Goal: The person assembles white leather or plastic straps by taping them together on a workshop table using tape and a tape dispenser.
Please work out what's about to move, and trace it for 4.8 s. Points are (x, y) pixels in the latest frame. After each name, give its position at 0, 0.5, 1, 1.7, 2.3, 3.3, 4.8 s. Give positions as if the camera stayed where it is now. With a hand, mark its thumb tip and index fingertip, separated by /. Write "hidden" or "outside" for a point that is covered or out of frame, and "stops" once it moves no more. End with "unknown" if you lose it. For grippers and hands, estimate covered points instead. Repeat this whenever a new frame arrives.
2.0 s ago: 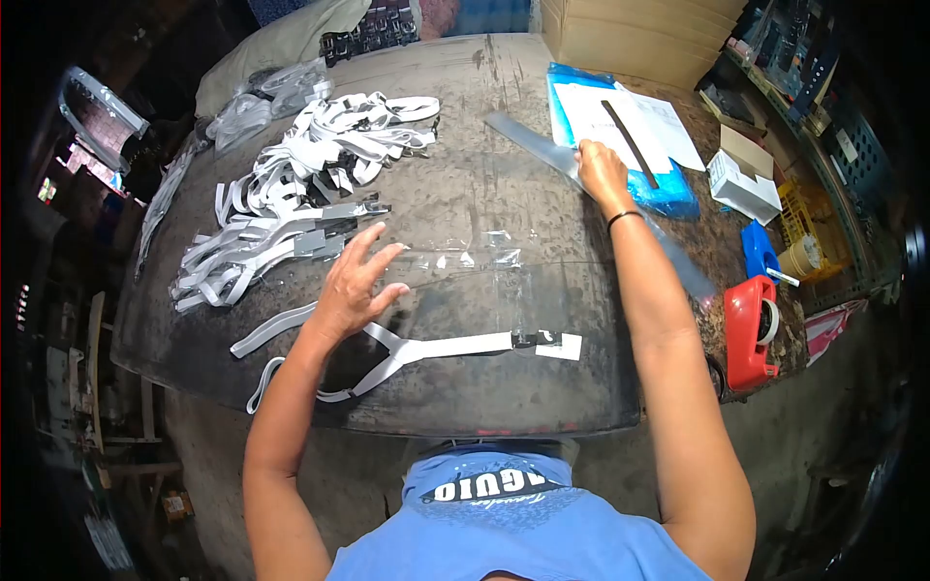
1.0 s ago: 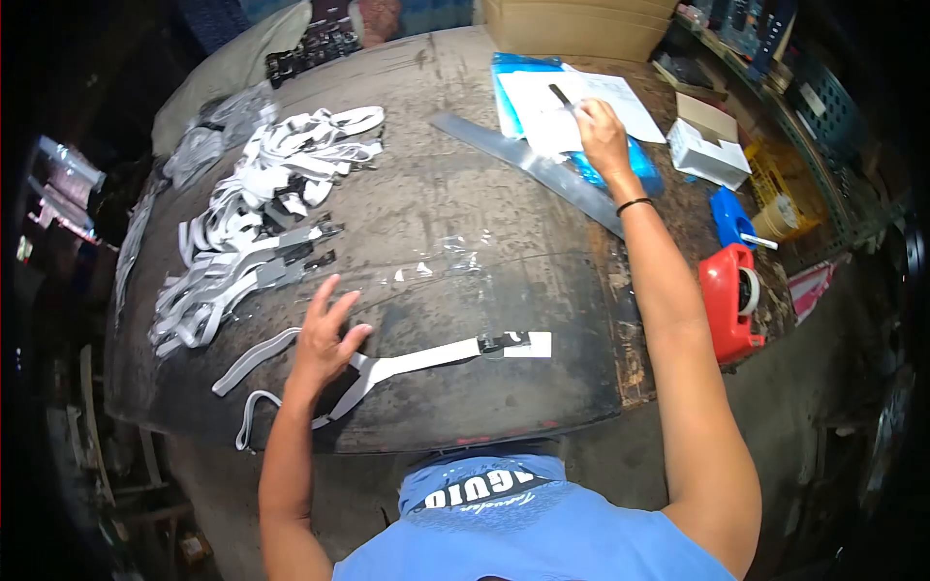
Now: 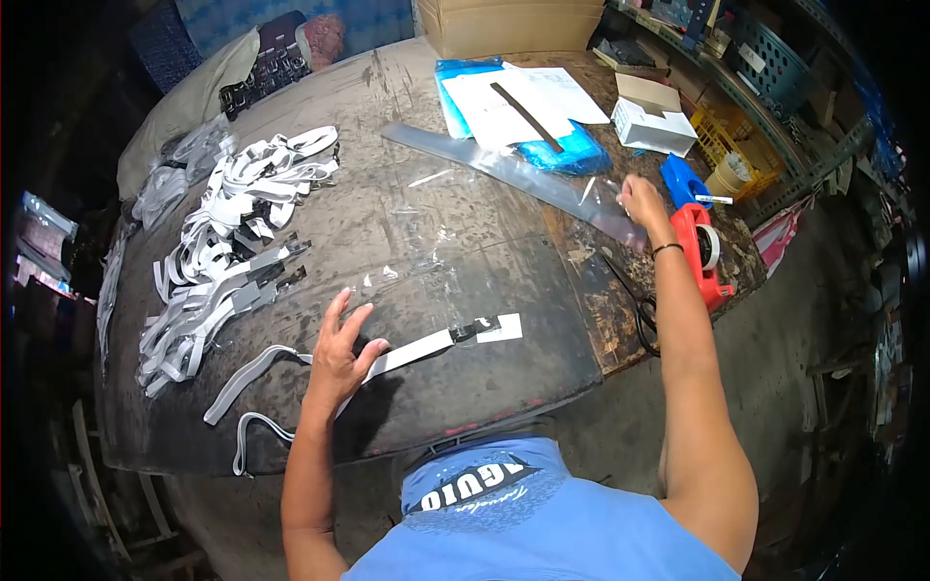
clear plastic sleeve: (589, 203) (515, 210) (567, 282) (553, 341) (574, 343) (569, 343) (559, 340)
black scissors: (638, 308) (638, 308) (638, 308) (645, 296) (641, 338) (645, 341) (648, 323)
left hand: (381, 344)/(369, 307) (525, 187)/(527, 149) (581, 259)/(577, 248) (596, 283)/(595, 293) (618, 288)/(614, 300) (629, 289)/(624, 303) (628, 293)/(623, 305)
right hand: (616, 196)/(626, 192) (533, 167)/(533, 158) (598, 238)/(602, 227) (655, 320)/(663, 291) (629, 353)/(635, 321) (633, 355)/(635, 325) (632, 324)/(652, 299)

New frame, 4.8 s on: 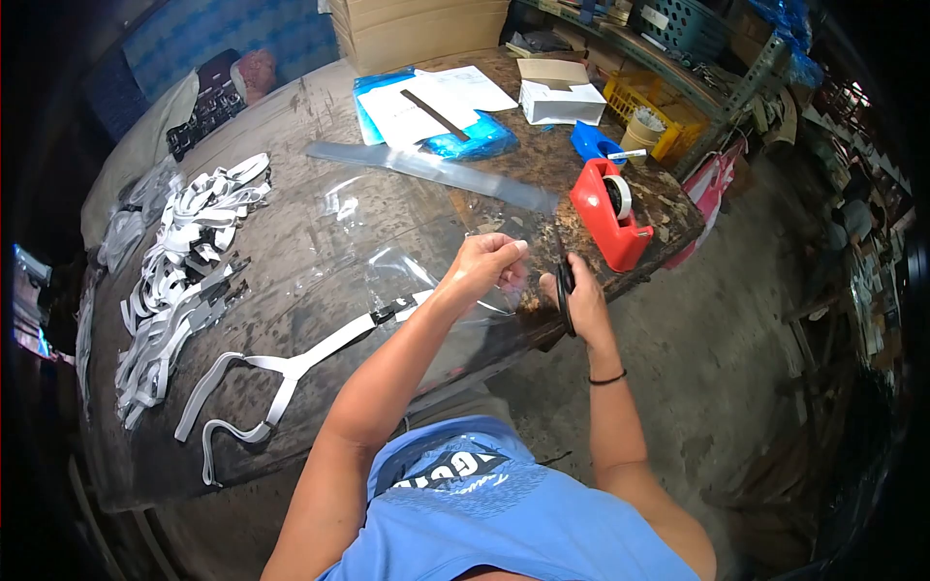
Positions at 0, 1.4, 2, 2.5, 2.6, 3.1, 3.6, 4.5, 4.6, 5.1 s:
white Y-shaped suspender strap: (294, 367) (294, 367) (294, 367) (330, 337) (355, 310) (334, 320) stops
clear plastic sleeve: (465, 302) hidden (315, 412) (334, 379) (332, 365) (243, 410) (209, 450) (205, 438) stops
black scissors: (562, 276) (559, 255) stops
left hand: (524, 244)/(525, 259) (228, 255)/(219, 238) (226, 451)/(223, 448) (222, 413)/(218, 412) (227, 402)/(224, 399) (167, 449)/(145, 424) (284, 403)/(277, 405) (254, 400)/(255, 401) (252, 400)/(253, 401) (256, 407)/(253, 410)
right hand: (543, 279)/(564, 254) (672, 213)/(654, 225) (418, 331)/(405, 309) (421, 287)/(418, 276) (444, 269)/(443, 255) (343, 349)/(352, 345) (286, 394)/(282, 383) (251, 383)/(252, 378) (249, 385)/(251, 381) (245, 395)/(246, 388)

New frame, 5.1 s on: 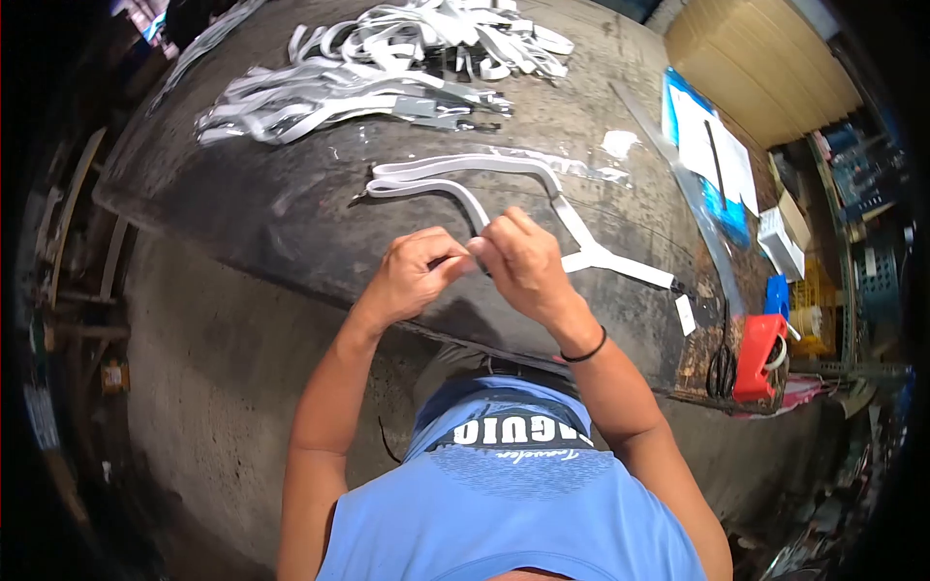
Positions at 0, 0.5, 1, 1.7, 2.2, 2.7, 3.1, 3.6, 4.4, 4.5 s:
clear plastic sleeve: (363, 235) (363, 236) (347, 235) (334, 225) (319, 228) stops
left hand: (471, 265)/(458, 263) (466, 254)/(452, 255) (468, 249)/(453, 249) (464, 247)/(450, 250) (462, 249)/(453, 249) (466, 246)/(458, 246) (479, 245)/(471, 241) (471, 248)/(461, 243) stops
right hand: (477, 246)/(490, 243) (474, 244)/(484, 241) (473, 233)/(484, 235) (469, 234)/(480, 232) (470, 225)/(484, 227) (472, 222)/(489, 226) (470, 223)/(484, 223) (471, 225)/(483, 226) (464, 224)/(482, 233) (465, 229)/(479, 234)

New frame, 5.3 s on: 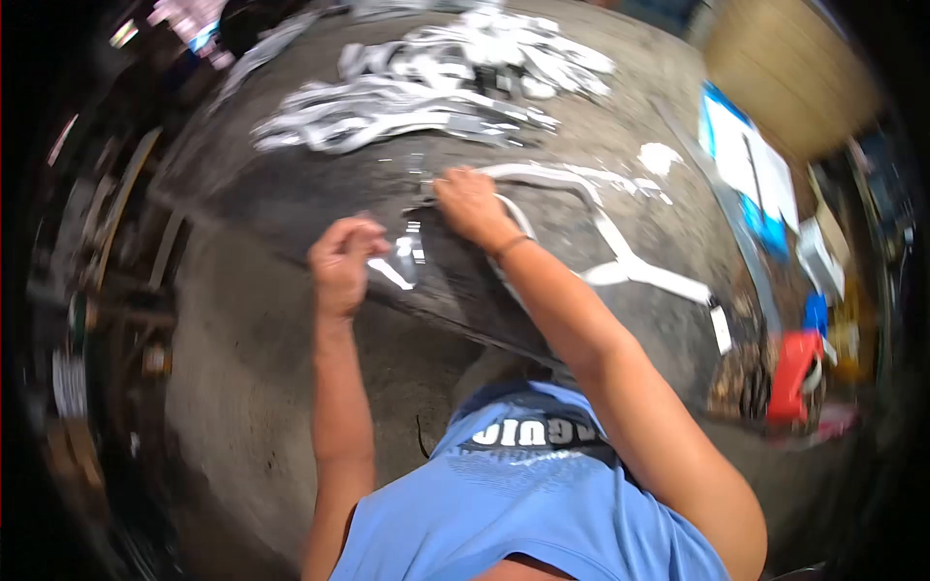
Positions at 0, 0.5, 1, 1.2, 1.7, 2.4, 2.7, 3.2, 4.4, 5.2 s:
white Y-shaped suspender strap: (629, 267) (640, 269) (637, 282) (638, 283) (652, 293) (652, 297) (650, 295) (657, 294) (653, 288) (626, 284)
clear plastic sleeve: (349, 244) (368, 248) (357, 247) (377, 239) (382, 243) (383, 253) (390, 250) (401, 247) (416, 252) (411, 238)
left hand: (371, 226)/(378, 230) (381, 236)/(385, 241) (472, 219)/(467, 231) (494, 201)/(496, 214) (530, 197)/(515, 196) (550, 212)/(535, 192) (550, 219)/(539, 190) (560, 225)/(563, 189) (550, 244)/(574, 191) (481, 260)/(488, 226)
right hand: (443, 199)/(440, 188) (451, 180)/(442, 169) (551, 190)/(553, 185) (594, 192)/(592, 189) (613, 201)/(612, 184) (607, 213)/(604, 198) (600, 211)/(598, 196) (578, 216)/(580, 179) (582, 238)/(583, 222) (583, 244)/(582, 222)

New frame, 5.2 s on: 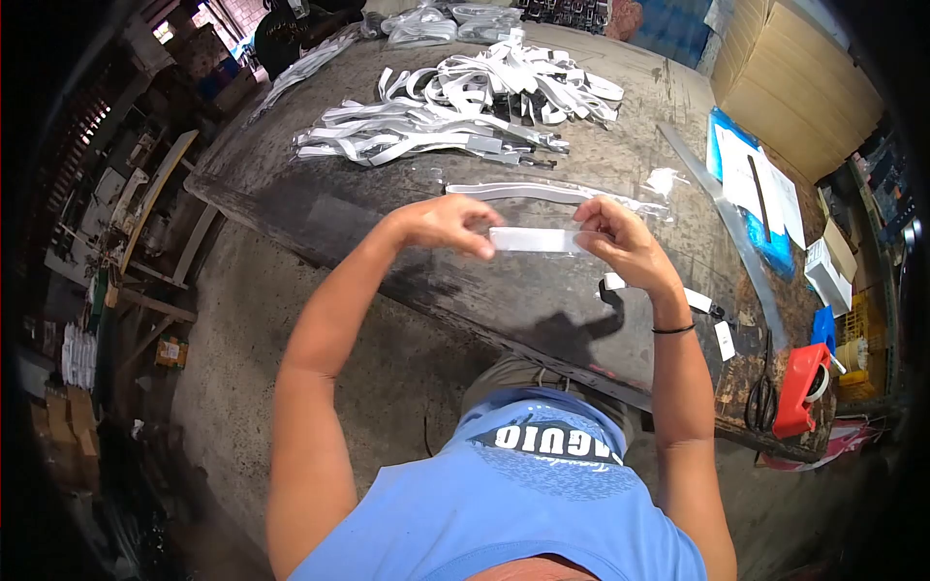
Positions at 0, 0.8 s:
white Y-shaped suspender strap: (622, 280) (640, 271)
clear plastic sleeve: (429, 232) (445, 223)
left hand: (489, 255)/(498, 229) (484, 244)/(488, 208)
right hand: (580, 241)/(579, 222) (511, 239)/(511, 218)

